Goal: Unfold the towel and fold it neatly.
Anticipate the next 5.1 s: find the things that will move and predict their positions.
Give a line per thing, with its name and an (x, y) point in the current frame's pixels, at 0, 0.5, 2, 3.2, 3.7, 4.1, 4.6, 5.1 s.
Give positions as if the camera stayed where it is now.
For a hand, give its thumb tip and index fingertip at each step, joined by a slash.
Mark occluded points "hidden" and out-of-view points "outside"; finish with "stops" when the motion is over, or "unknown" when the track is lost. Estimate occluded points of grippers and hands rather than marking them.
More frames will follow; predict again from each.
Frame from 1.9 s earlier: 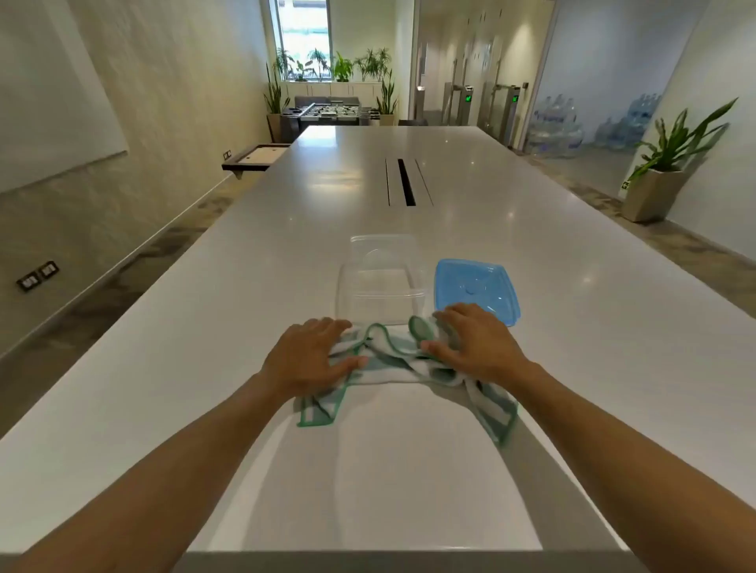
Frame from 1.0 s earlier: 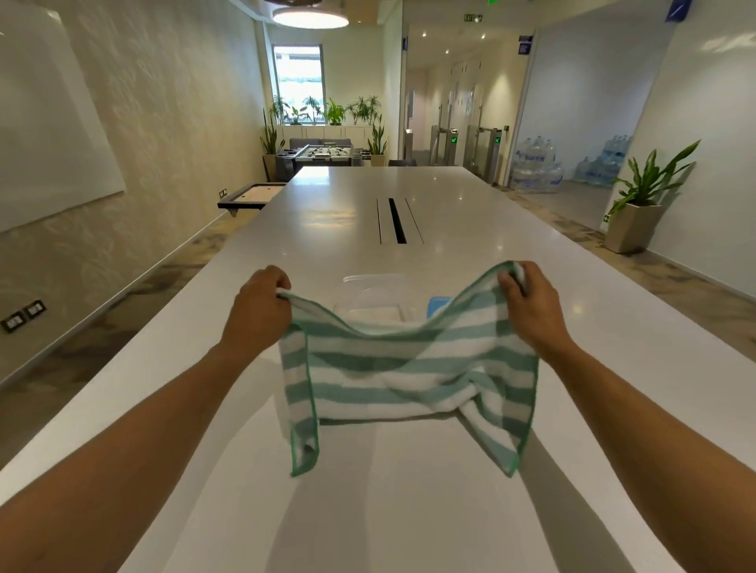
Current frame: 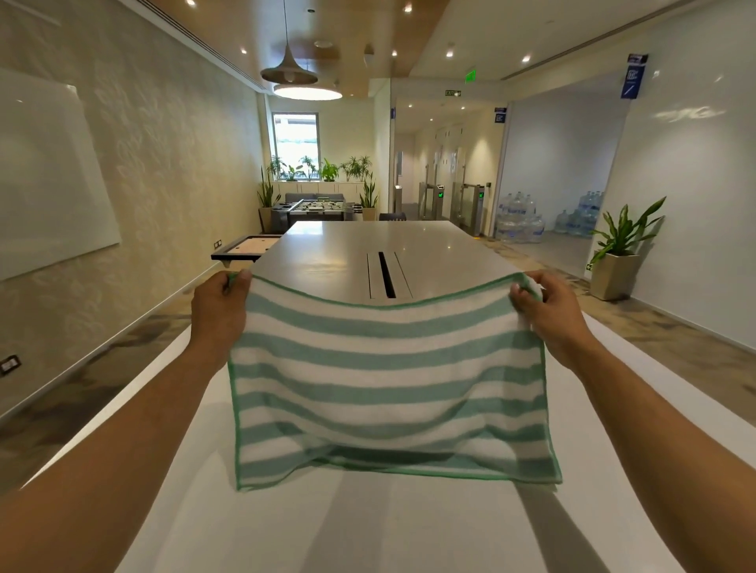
green and white striped towel: (390, 384) (390, 393) (377, 392) (390, 327) (389, 335) (355, 390) (410, 354) (415, 324)
left hand: (243, 268)/(251, 288) (286, 274)/(279, 284) (386, 253)/(380, 256) (313, 225)/(312, 222) (346, 226)/(341, 210) (383, 244)/(378, 220) (369, 325)/(368, 314) (310, 296)/(304, 297)
right hand: (511, 283)/(510, 280) (473, 278)/(479, 289) (386, 254)/(376, 256) (491, 228)/(481, 223) (479, 257)/(468, 239) (378, 239)/(383, 238) (448, 194)/(448, 197) (514, 200)/(516, 204)

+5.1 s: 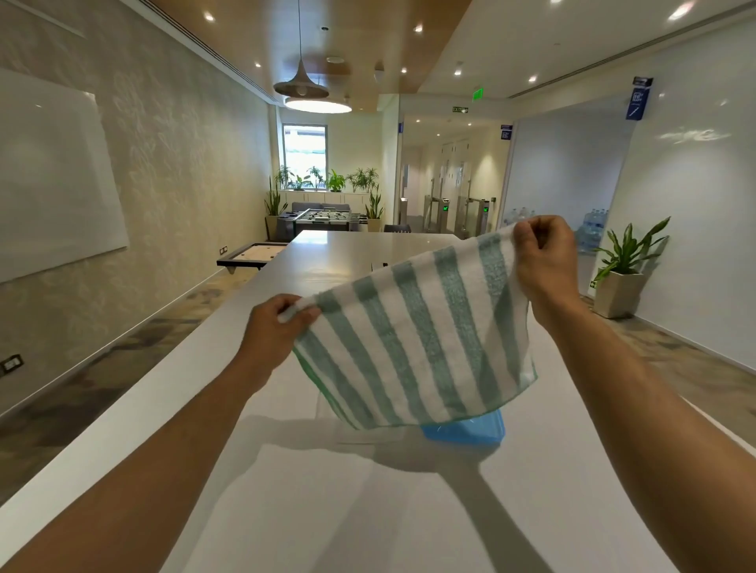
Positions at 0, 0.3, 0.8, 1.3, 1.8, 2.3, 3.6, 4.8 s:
green and white striped towel: (419, 337) (400, 340) (388, 366) (406, 380) (407, 359) (397, 370) (387, 350) (380, 349)
left hand: (317, 306)/(311, 307) (297, 272)/(285, 273) (298, 274)/(288, 276) (387, 261)/(392, 254) (392, 264)/(394, 257) (393, 266)/(389, 257) (402, 255)/(400, 243) (352, 346)/(355, 308)
right hand: (519, 218)/(521, 222) (527, 241)/(527, 247) (489, 275)/(491, 277) (394, 248)/(406, 240) (397, 262)/(410, 253) (399, 262)/(397, 255) (396, 299)/(403, 299) (413, 353)/(405, 327)

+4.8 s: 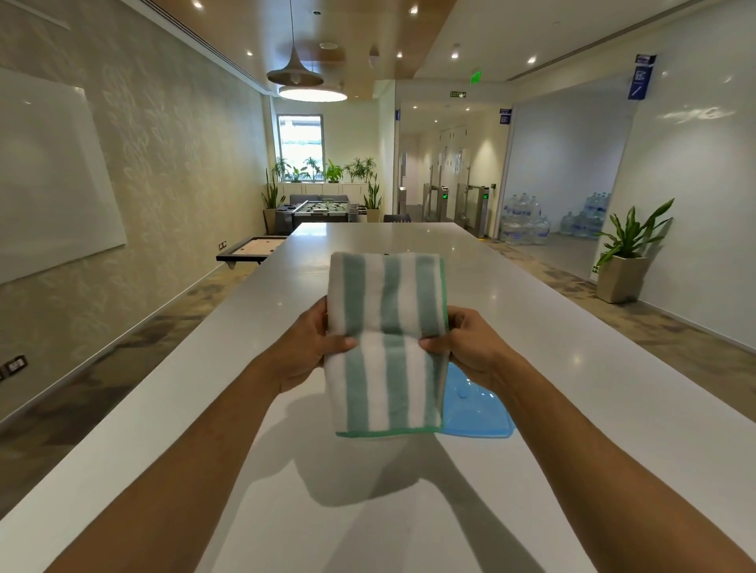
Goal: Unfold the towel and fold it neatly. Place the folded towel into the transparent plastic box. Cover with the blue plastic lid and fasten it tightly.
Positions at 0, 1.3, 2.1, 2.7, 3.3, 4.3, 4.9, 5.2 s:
green and white striped towel: (387, 344) (391, 353) (379, 326) (378, 377) (371, 383) (380, 382) stops
blue plastic lid: (472, 403) (472, 403) (472, 403) (472, 403) (472, 403) (472, 403) (459, 382) (452, 380)
left hand: (359, 342)/(361, 303) (369, 354)/(357, 329) (377, 316)/(355, 307) (366, 372)/(364, 352) (341, 363)/(340, 338) (338, 363)/(345, 346) (349, 370)/(340, 359) (341, 378)/(344, 362)
right hand: (422, 347)/(413, 321) (413, 330)/(400, 318) (381, 320)/(395, 299) (376, 376)/(379, 330) (379, 368)/(384, 341) (417, 333)/(417, 332) (488, 412)/(503, 407) (493, 400)/(496, 398)

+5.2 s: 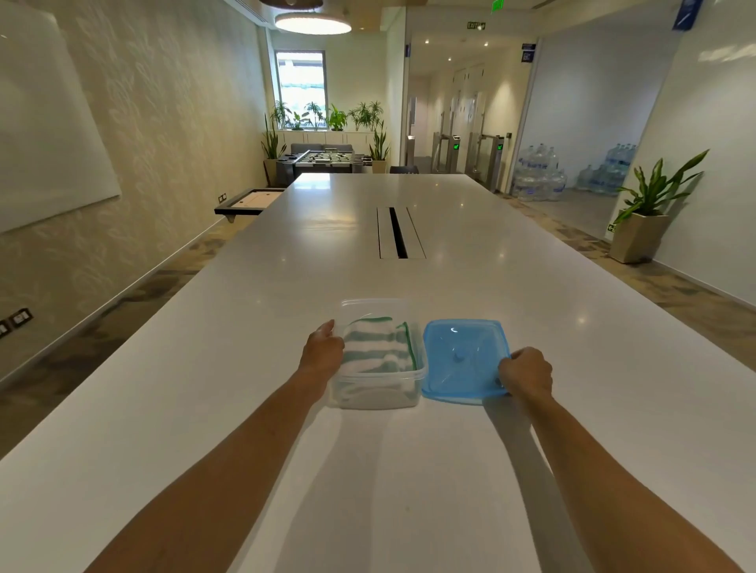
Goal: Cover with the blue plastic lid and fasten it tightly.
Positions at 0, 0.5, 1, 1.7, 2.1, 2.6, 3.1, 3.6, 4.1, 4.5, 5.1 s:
blue plastic lid: (464, 358) (445, 282) (393, 324) (395, 329) (392, 338) (397, 337) (399, 335) (401, 330) (398, 323) stops
transparent plastic box: (377, 358) (377, 358) (377, 358) (377, 358) (377, 358) (377, 358) (395, 369) (396, 365) stops
left hand: (336, 343)/(341, 325) (345, 339)/(353, 320) (350, 314)/(359, 327) (355, 317)/(353, 316) (355, 329)/(349, 322) (362, 325)/(351, 320) (356, 324)/(351, 311) (361, 317)/(362, 304) (368, 299)/(362, 291) (364, 294)/(364, 306) (364, 293)/(359, 309)
right hand: (503, 369)/(507, 366) (466, 293)/(459, 272) (344, 365)/(349, 341) (438, 328)/(439, 333) (436, 337)/(437, 343) (438, 334)/(440, 328) (440, 329)/(429, 313) (420, 317)/(427, 314) (420, 306)/(431, 302) (425, 294)/(423, 309) (426, 302)/(424, 312)

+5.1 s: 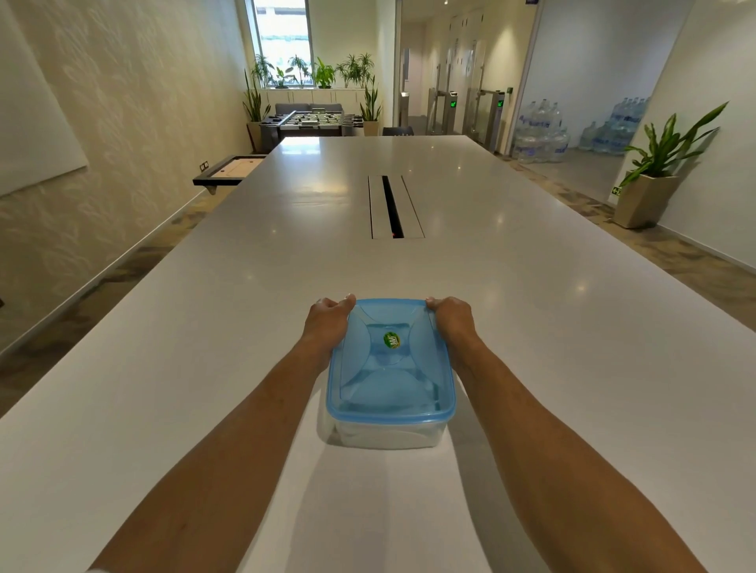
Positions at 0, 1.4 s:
left hand: (352, 293)/(347, 311) (346, 324)/(339, 344)
right hand: (429, 301)/(426, 312) (452, 332)/(447, 350)

